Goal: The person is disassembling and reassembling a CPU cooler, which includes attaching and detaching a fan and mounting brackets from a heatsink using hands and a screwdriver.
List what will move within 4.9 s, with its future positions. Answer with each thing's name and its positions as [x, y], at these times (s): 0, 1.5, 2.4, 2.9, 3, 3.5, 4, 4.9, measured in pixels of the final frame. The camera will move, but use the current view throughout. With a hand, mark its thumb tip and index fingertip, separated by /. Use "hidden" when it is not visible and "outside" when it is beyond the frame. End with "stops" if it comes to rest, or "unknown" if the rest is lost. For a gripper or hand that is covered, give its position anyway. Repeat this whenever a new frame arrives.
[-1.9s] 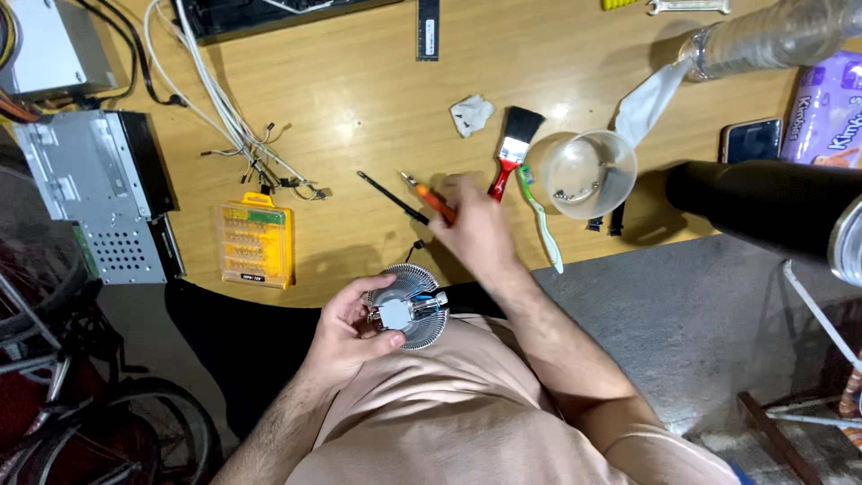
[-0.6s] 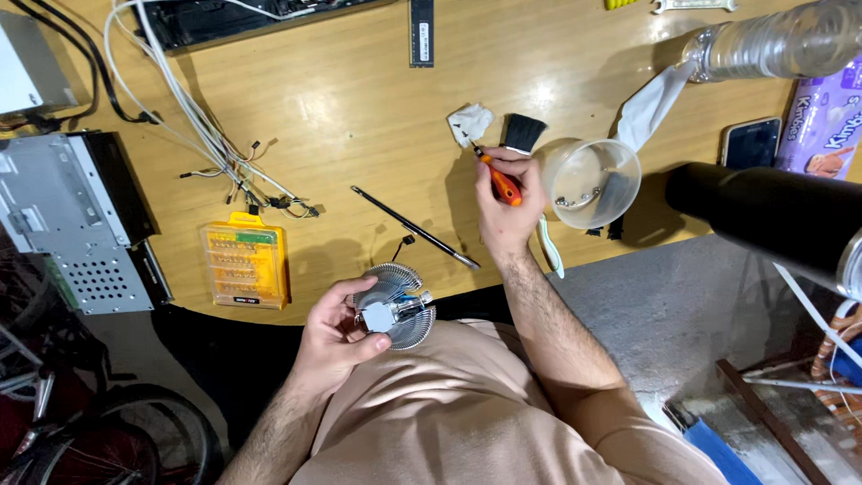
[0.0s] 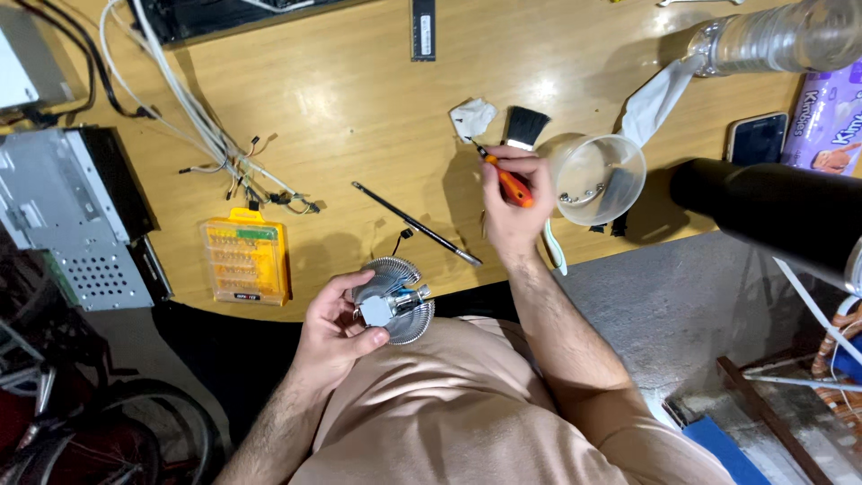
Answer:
round finned CPU cooler: [392, 302] [375, 445] [377, 441] [381, 412] [381, 406] [374, 394] stops
red and orange screwdriver: [510, 183] outside [490, 446] [482, 467] [478, 465] [466, 431] [464, 409] [470, 423]
short metal screwdriver bit: [474, 143] [411, 471] [420, 456] [409, 443] [406, 446] [398, 438] [402, 424] [403, 426]
left hand: [388, 338]/[371, 279] outside/[358, 447] outside/[358, 441] [385, 461]/[361, 397] [387, 455]/[362, 391] [380, 441]/[352, 383] [384, 441]/[353, 385] [383, 448]/[350, 390]
right hand: [484, 159]/[498, 166] outside/[466, 479] [455, 451]/[475, 432] [439, 459]/[468, 453] [433, 461]/[462, 451] [432, 441]/[452, 422] [433, 418]/[452, 398] [431, 428]/[458, 412]

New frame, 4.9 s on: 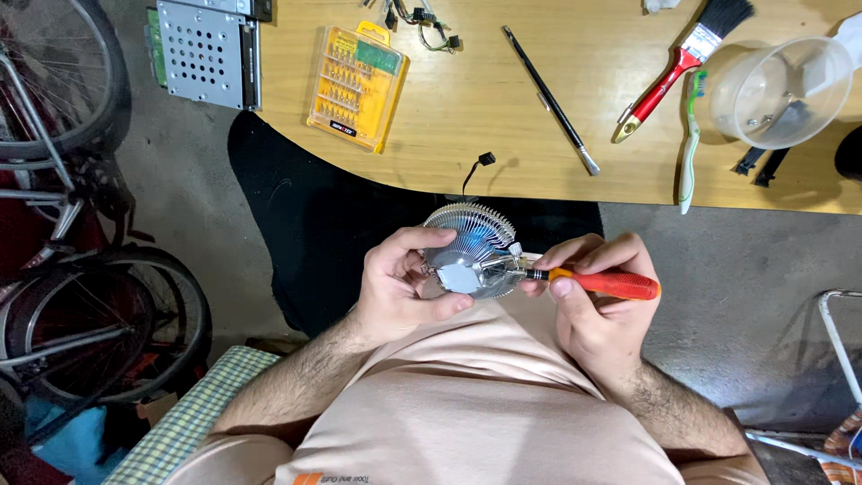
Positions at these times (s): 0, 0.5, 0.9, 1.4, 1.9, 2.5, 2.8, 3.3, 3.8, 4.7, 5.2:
round finned CPU cooler: [471, 252] [473, 245] [485, 207] [487, 158] [475, 159] stops
red and orange screwdriver: [605, 283] [616, 272] [658, 190] [660, 55] [649, 44] outside outside outside outside outside outside
short metal screwdriver bit: [516, 273] [525, 264] [564, 207] [581, 59] [582, 44] [548, 32] [541, 34] [539, 37] [541, 38] [541, 33] [539, 30]
left hand: [468, 306]/[449, 236] [468, 296]/[451, 225] [480, 255]/[463, 192] [487, 197]/[467, 143] [473, 199]/[453, 143] stops
right hand: [555, 278]/[586, 273] [568, 271]/[593, 260] [654, 196]/[613, 190] [650, 43]/[623, 52] [601, 44]/[611, 34] outside outside [523, 6]/[542, 7] [523, 4]/[544, 3] outside/[547, 1] outside

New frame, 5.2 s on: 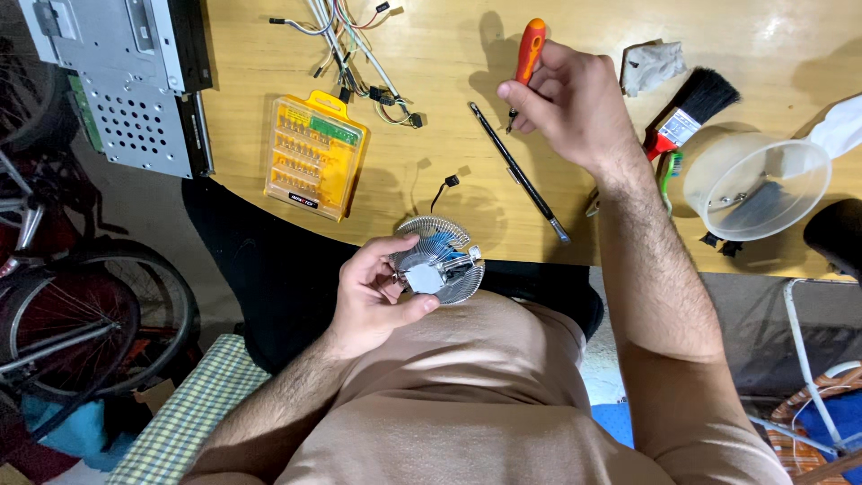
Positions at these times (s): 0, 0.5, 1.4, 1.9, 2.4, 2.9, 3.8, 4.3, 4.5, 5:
round finned CPU cooler: [438, 261] [433, 275] [425, 391] [427, 399] [429, 403] [421, 397] [428, 402] [433, 403] [430, 399] [429, 397]
red and orange screwdriver: [528, 55] [613, 172] [498, 429] [488, 436] [505, 464] [519, 458] [532, 427] [518, 435] [533, 436] [503, 430]
short metal screwdriver bit: [509, 127] [520, 217] [432, 448] [435, 465] [436, 474] [448, 443] [463, 413] [464, 428] [463, 418] [460, 419]
left hand: [432, 306]/[415, 244] [426, 316]/[406, 248] [424, 439]/[413, 368] [426, 446]/[416, 378] [429, 449]/[416, 379] [418, 444]/[405, 375] [427, 445]/[416, 384] [432, 447]/[425, 388] [429, 443]/[418, 383] [430, 438]/[421, 381]
right hand: [498, 90]/[517, 88] [563, 188]/[565, 185] [448, 447]/[462, 433] [446, 463]/[452, 446] [453, 482]/[466, 467] [503, 462]/[524, 465] [513, 444]/[528, 411] [520, 451]/[517, 416] [513, 445]/[525, 423] [511, 443]/[505, 416]

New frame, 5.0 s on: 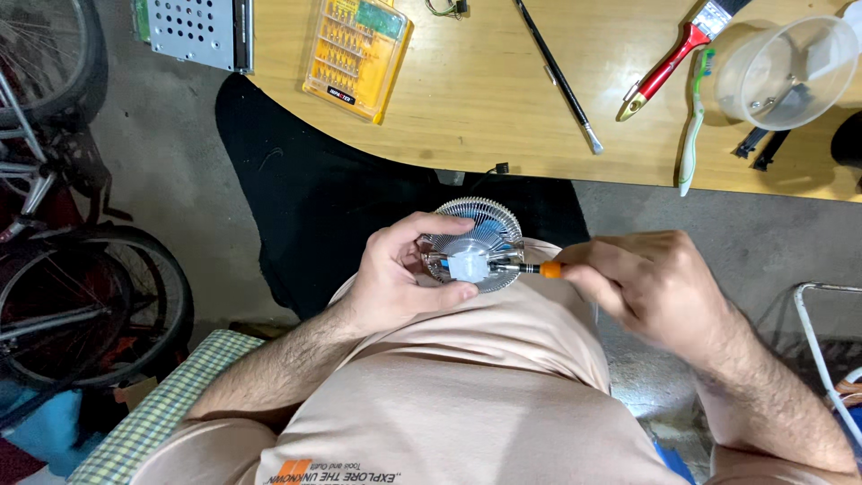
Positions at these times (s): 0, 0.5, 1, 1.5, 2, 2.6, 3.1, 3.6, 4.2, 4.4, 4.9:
round finned CPU cooler: [474, 247] [475, 247] [475, 247] [470, 233] [463, 206] [451, 195] [446, 197] [443, 178] [458, 206] [462, 208] [454, 197]
red and orange screwdriver: [555, 271] [586, 276] [567, 271] [616, 218] hidden hidden hidden [570, 179] [572, 228] [569, 218] [548, 230]
short metal screwdriver bit: [508, 267] [510, 269] [510, 266] [596, 196] [605, 64] [616, 37] stops
long thin metal screwdriver bit: [551, 75] [551, 75] [551, 75] [551, 75] [551, 75] hidden hidden hidden [520, 224] [533, 218] [497, 226]
left hand: [473, 293]/[466, 229] [472, 294]/[465, 230] [473, 293]/[465, 229] [465, 285]/[454, 216] [458, 252]/[449, 185] [447, 240]/[435, 177] [443, 241]/[432, 180] [444, 213]/[423, 149] [467, 248]/[451, 181] [466, 249]/[452, 183] [457, 230]/[434, 162]
right hand: [567, 276]/[556, 263] [550, 291]/[553, 261] [536, 285]/[530, 255] [598, 207]/[582, 202] [602, 68]/[601, 74] [563, 88]/[554, 76] [547, 73]/[550, 79] [534, 191]/[542, 186] [522, 221]/[532, 227] [520, 218]/[534, 218] [509, 223]/[513, 221]

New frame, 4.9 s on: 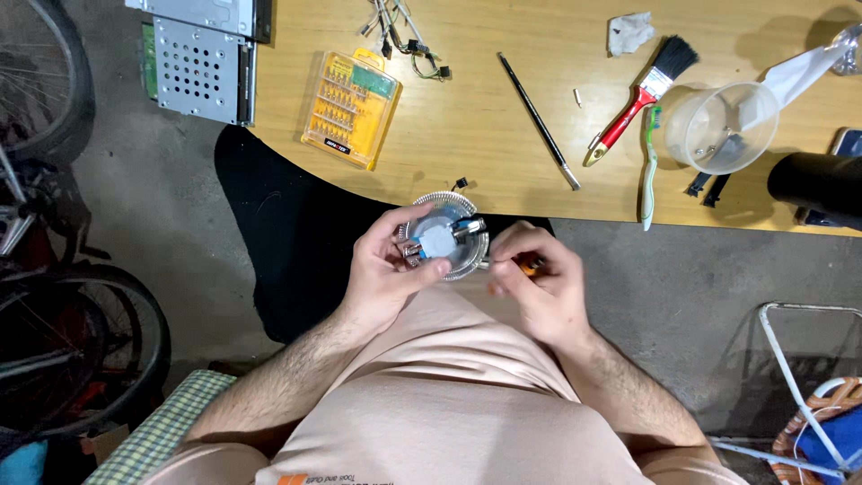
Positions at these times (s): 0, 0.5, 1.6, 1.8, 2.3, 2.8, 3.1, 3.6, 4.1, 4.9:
round finned CPU cooler: [444, 237] [453, 188] [452, 151] [452, 150] [469, 147] [476, 157] [479, 163] [477, 170] [485, 182] [481, 191]
red and orange screwdriver: [529, 267] hidden hidden [466, 279] [463, 306] [467, 310] [468, 311] [465, 313] stops
long thin metal screwdriver bit: [485, 264] [450, 260] [423, 233] [425, 234] [432, 234] [437, 233] hidden hidden hidden hidden
left hand: [448, 267]/[426, 206] [438, 204]/[418, 159] [419, 182]/[410, 102] [424, 185]/[411, 98] [438, 188]/[421, 109] [445, 200]/[427, 113] [451, 204]/[432, 119] [446, 212]/[433, 125] [456, 223]/[445, 142] [455, 234]/[444, 151]
right hand: [495, 261]/[498, 259] [453, 269]/[451, 269] [461, 275]/[428, 238] [448, 280]/[446, 259] [441, 254]/[443, 237] [447, 261]/[450, 231] [445, 260]/[443, 237] [444, 264]/[445, 238] [449, 272]/[458, 269] [441, 277]/[447, 260]

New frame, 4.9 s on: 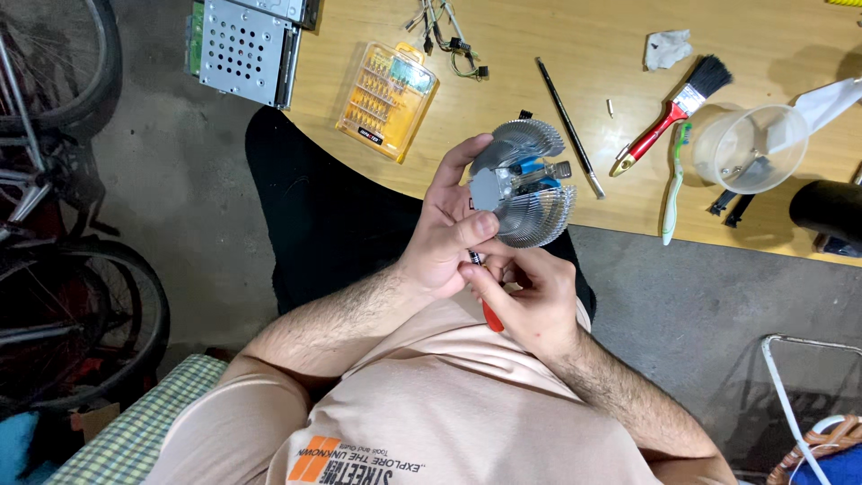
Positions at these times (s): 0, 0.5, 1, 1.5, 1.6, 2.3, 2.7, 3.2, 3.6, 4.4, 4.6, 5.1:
round finned CPU cooler: [520, 183] [519, 188] [521, 184] [517, 181] [518, 181] [514, 174] [510, 159] [505, 131] [508, 133] [507, 134] [508, 132] [519, 131]
red and orange screwdriver: [490, 310] [489, 317] [492, 308] [492, 309] [492, 308] [491, 304] [487, 286] [532, 284] [537, 283] [538, 288] [539, 290] [547, 276]
left hand: [492, 222]/[485, 142] [492, 224]/[483, 146] [498, 213]/[486, 140] [491, 210]/[479, 140] [495, 212]/[481, 139] [490, 205]/[476, 133] [497, 186]/[474, 125] [502, 162]/[480, 99] [514, 165]/[519, 115] [501, 160]/[514, 112] [502, 155]/[514, 111] [523, 236]/[535, 224]
right hand: [470, 267]/[477, 250] [466, 271]/[467, 257] [476, 274]/[480, 255] [476, 279]/[492, 249] [477, 279]/[495, 252] [468, 271]/[476, 242] [480, 231]/[485, 217] [494, 246]/[495, 236] [499, 250]/[501, 236] [502, 257]/[503, 242] [502, 258]/[503, 243] [516, 236]/[523, 223]

